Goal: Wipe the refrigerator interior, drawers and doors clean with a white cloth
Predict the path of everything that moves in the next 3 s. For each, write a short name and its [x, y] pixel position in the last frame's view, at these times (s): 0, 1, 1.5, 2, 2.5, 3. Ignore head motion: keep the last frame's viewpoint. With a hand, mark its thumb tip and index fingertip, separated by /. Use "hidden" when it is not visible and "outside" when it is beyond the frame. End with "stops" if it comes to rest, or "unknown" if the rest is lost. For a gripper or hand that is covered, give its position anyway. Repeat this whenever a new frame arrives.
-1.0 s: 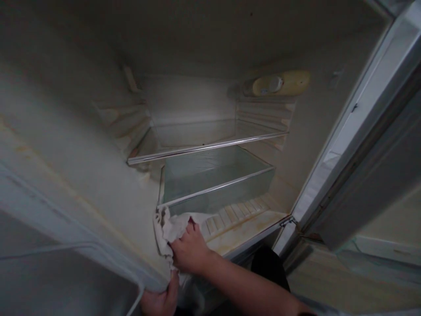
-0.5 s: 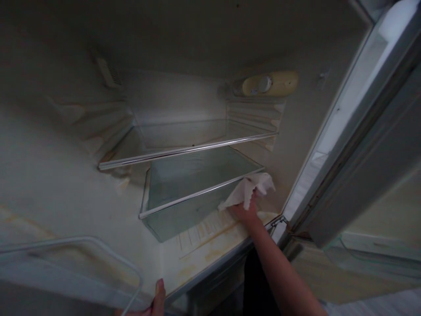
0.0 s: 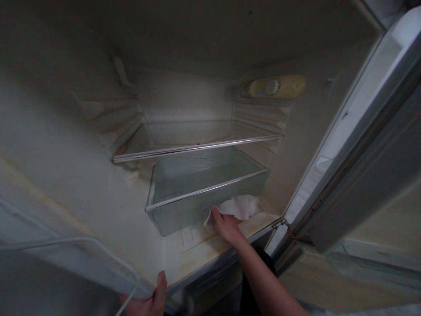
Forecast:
white cloth: [236, 209] [175, 250] [212, 220] [234, 210] [237, 212] [244, 219]
right hand: [211, 211]/[211, 224] [148, 297]/[153, 277] [212, 239]/[214, 230] [231, 217]/[234, 210] [236, 221]/[237, 215] [239, 234]/[240, 228]

